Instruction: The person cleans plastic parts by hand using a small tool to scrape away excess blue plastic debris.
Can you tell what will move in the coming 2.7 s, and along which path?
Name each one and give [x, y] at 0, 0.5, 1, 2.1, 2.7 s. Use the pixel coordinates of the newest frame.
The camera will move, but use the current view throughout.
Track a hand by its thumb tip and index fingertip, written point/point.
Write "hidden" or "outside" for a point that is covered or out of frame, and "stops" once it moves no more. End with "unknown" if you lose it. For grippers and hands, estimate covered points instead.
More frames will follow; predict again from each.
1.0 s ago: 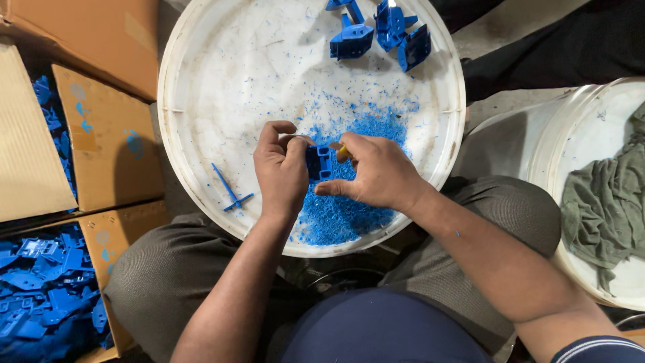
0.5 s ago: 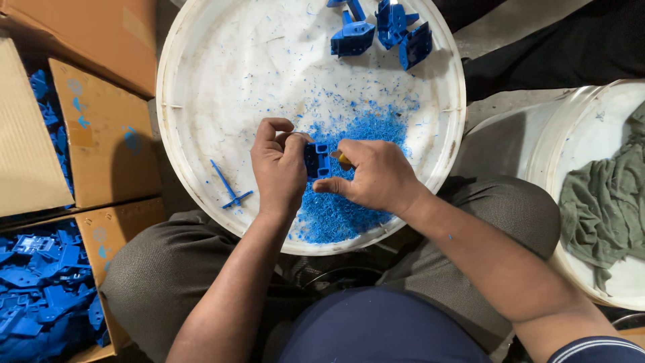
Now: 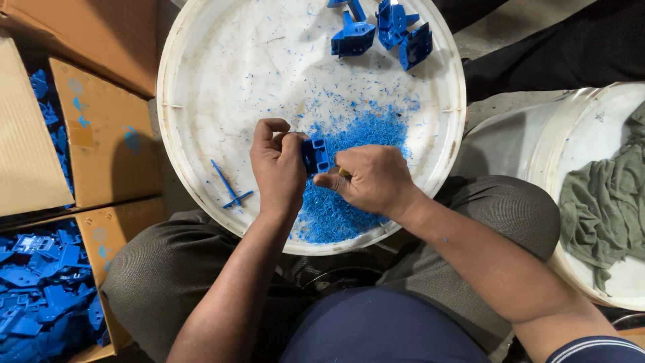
yellow-handled scraping tool: [343, 172] [350, 142] [347, 148] [343, 166] [346, 151]
left hand: [293, 134]/[291, 129] [297, 127]/[313, 138] [299, 126]/[312, 144] stops
right hand: [315, 186]/[358, 182] [326, 172]/[348, 154] [322, 180]/[355, 158] [320, 183]/[350, 184] [320, 179]/[351, 157]

